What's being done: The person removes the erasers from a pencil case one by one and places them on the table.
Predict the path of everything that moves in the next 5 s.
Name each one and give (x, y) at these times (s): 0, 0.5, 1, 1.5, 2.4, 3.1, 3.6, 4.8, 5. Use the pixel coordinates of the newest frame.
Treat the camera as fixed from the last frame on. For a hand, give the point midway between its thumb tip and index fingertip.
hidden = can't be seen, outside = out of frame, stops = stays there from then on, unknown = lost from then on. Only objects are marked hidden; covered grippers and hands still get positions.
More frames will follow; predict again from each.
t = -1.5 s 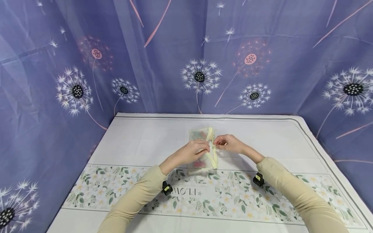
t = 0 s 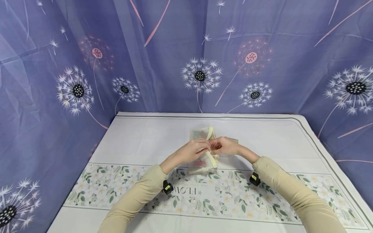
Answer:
right hand: (211, 151) (211, 153) (210, 153) (209, 154) (211, 156) (213, 155) (214, 154) (219, 152) (219, 152)

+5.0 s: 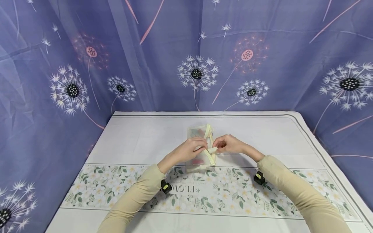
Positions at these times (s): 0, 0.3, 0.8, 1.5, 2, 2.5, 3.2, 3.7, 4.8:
white eraser: (213, 150) (214, 149) (216, 148) (217, 148) (220, 148) (222, 148) (225, 149) (228, 149) (229, 150)
right hand: (217, 150) (218, 149) (220, 149) (222, 148) (224, 148) (226, 149) (229, 150) (232, 150) (233, 150)

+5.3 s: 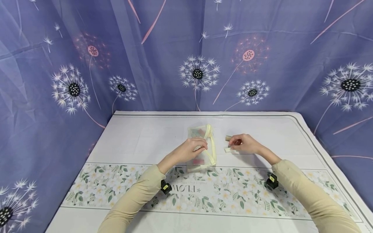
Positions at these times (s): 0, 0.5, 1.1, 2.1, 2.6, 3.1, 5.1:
right hand: (232, 147) (231, 145) (227, 144) (221, 142) (218, 142) (215, 143) (204, 149)

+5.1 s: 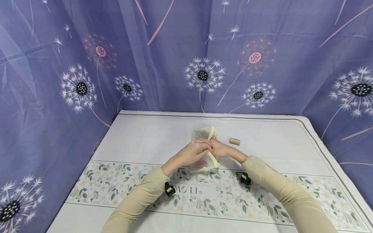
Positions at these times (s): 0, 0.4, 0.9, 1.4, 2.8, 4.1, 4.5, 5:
right hand: (207, 151) (209, 150) (211, 150) (212, 148) (212, 144) (216, 146) stops

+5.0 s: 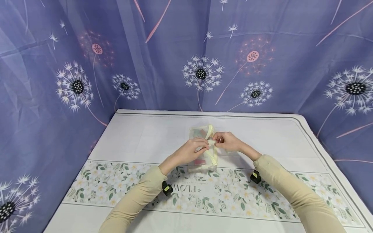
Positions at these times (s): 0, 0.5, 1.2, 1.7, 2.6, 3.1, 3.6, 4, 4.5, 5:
white eraser: (212, 142) (213, 143) (215, 142) (217, 140) (219, 139) (220, 138) (221, 141) (221, 143) hidden hidden
right hand: (216, 143) (218, 142) (220, 142) (223, 141) (224, 140) (225, 137) (226, 140) (223, 141) (214, 142) (211, 143)

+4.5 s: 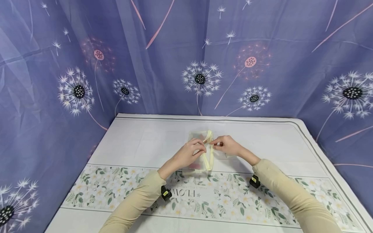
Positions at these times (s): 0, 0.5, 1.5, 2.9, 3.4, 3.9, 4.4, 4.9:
right hand: (213, 145) (210, 146) (206, 143) (209, 147) (210, 149) (213, 148) stops

